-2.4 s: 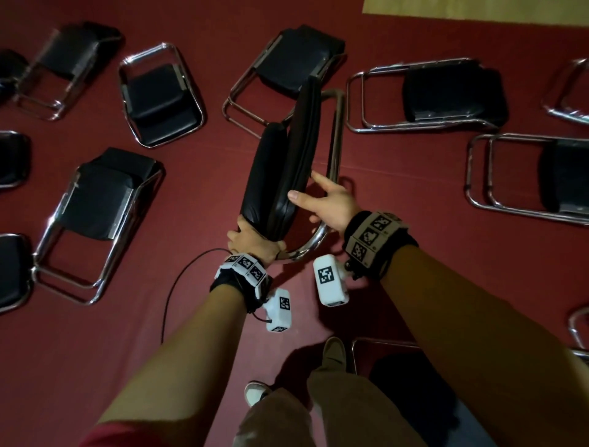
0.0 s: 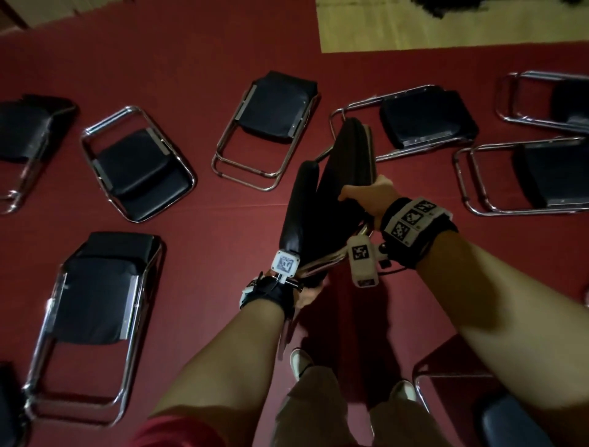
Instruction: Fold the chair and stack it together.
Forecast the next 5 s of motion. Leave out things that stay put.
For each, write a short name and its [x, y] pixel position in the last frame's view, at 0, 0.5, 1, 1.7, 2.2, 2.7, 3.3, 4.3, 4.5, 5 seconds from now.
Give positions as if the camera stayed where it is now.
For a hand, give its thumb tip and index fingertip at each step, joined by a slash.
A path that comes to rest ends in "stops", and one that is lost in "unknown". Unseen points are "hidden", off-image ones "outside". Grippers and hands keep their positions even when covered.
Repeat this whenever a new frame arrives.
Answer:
black folding chair with chrome frame: [327, 198] [299, 188] [304, 239] [334, 292] [320, 310] [311, 331] [307, 331] [423, 383] stops
right hand: [332, 194]/[351, 183] [313, 197]/[331, 185] [347, 253]/[354, 246] [384, 320]/[382, 320] [375, 349]/[369, 353] [362, 361]/[368, 369] [359, 366]/[365, 372] outside/[587, 409] outside unknown

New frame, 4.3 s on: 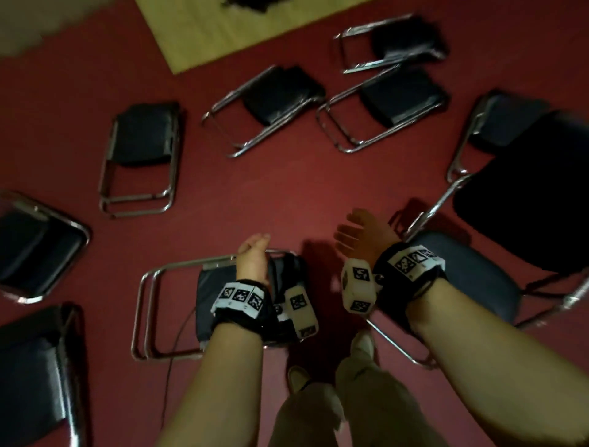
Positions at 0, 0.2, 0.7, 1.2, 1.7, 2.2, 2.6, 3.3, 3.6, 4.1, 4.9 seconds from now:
black folding chair with chrome frame: [502, 240] [502, 240] [502, 240] [502, 240] [502, 240] [502, 240] [499, 237] [503, 237] [487, 253] [459, 266] [427, 292]
left hand: [273, 237]/[269, 236] [348, 208]/[343, 204] outside outside outside outside outside outside outside outside [488, 366]/[466, 372]
right hand: [353, 211]/[348, 220] [467, 192]/[460, 204] outside outside outside outside outside outside outside outside/[578, 253] [515, 339]/[493, 323]

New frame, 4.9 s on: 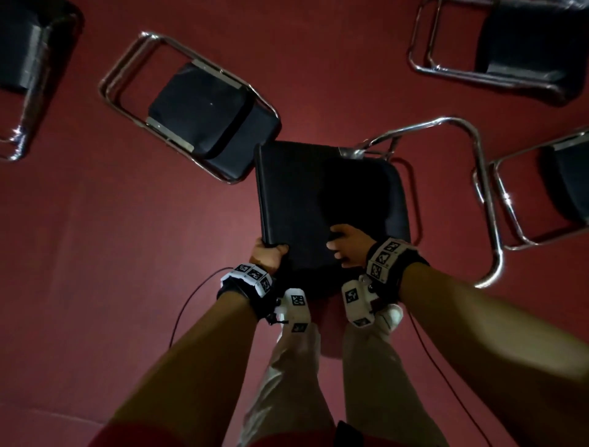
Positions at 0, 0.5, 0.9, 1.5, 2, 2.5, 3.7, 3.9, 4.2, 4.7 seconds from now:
black folding chair with chrome frame: [336, 212] [335, 219] [329, 215] [327, 214] [325, 210] [313, 204] [319, 212] [322, 213] [323, 214] [337, 195]
left hand: [286, 247]/[272, 242] [274, 250]/[254, 247] [269, 255]/[256, 248] [266, 254]/[261, 249] [288, 290]/[277, 291] [332, 308]/[334, 307] [337, 277]/[323, 277] unknown
right hand: [326, 246]/[328, 231] [317, 256]/[321, 243] [314, 254]/[315, 245] [316, 259]/[313, 245] [360, 297]/[360, 299] [445, 304]/[446, 296] [454, 274]/[454, 268] [455, 274]/[457, 269] [458, 269]/[463, 263] [501, 261]/[507, 257]

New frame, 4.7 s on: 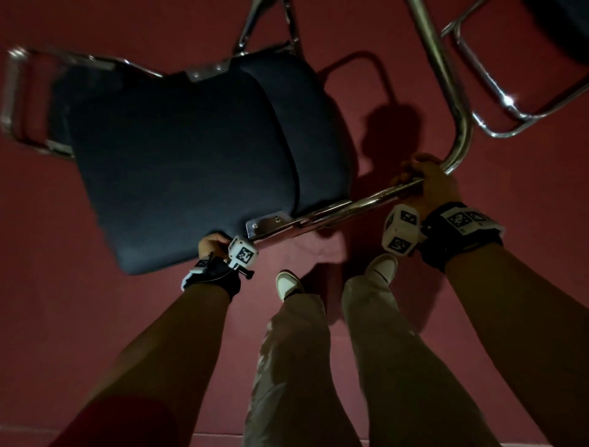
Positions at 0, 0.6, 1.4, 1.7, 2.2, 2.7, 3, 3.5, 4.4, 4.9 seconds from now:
black folding chair with chrome frame: [235, 152] [278, 81] outside outside outside outside outside outside outside outside
left hand: [233, 240]/[224, 239] [255, 183]/[250, 181] [325, 82]/[260, 73] [350, 7]/[281, 43] [366, 7]/[299, 4] outside outside outside outside outside
right hand: [411, 168]/[415, 158] [457, 165]/[464, 161] [532, 77]/[550, 69] outside/[582, 48] outside outside outside outside outside outside

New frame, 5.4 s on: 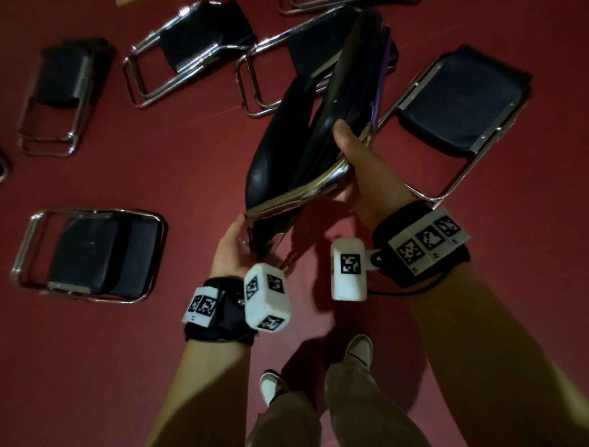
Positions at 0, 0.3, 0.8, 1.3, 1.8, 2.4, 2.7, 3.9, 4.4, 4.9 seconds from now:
black folding chair with chrome frame: [313, 138] [314, 132] [308, 175] [321, 293] [357, 367] [341, 355] [326, 342] [304, 349] [305, 347] [325, 245]
left hand: [256, 206]/[278, 226] [250, 180]/[295, 203] [272, 233]/[292, 243] [268, 332]/[283, 330] [322, 407]/[329, 417] [333, 413]/[329, 397] [320, 393]/[320, 387] unknown
right hand: [324, 120]/[320, 125] [309, 139]/[310, 134] [338, 178]/[322, 180] [330, 341]/[322, 312] [397, 438]/[387, 413] [382, 432]/[370, 421] [363, 405]/[355, 400] [335, 403]/[337, 411] [335, 409]/[336, 412] [344, 396]/[342, 398]

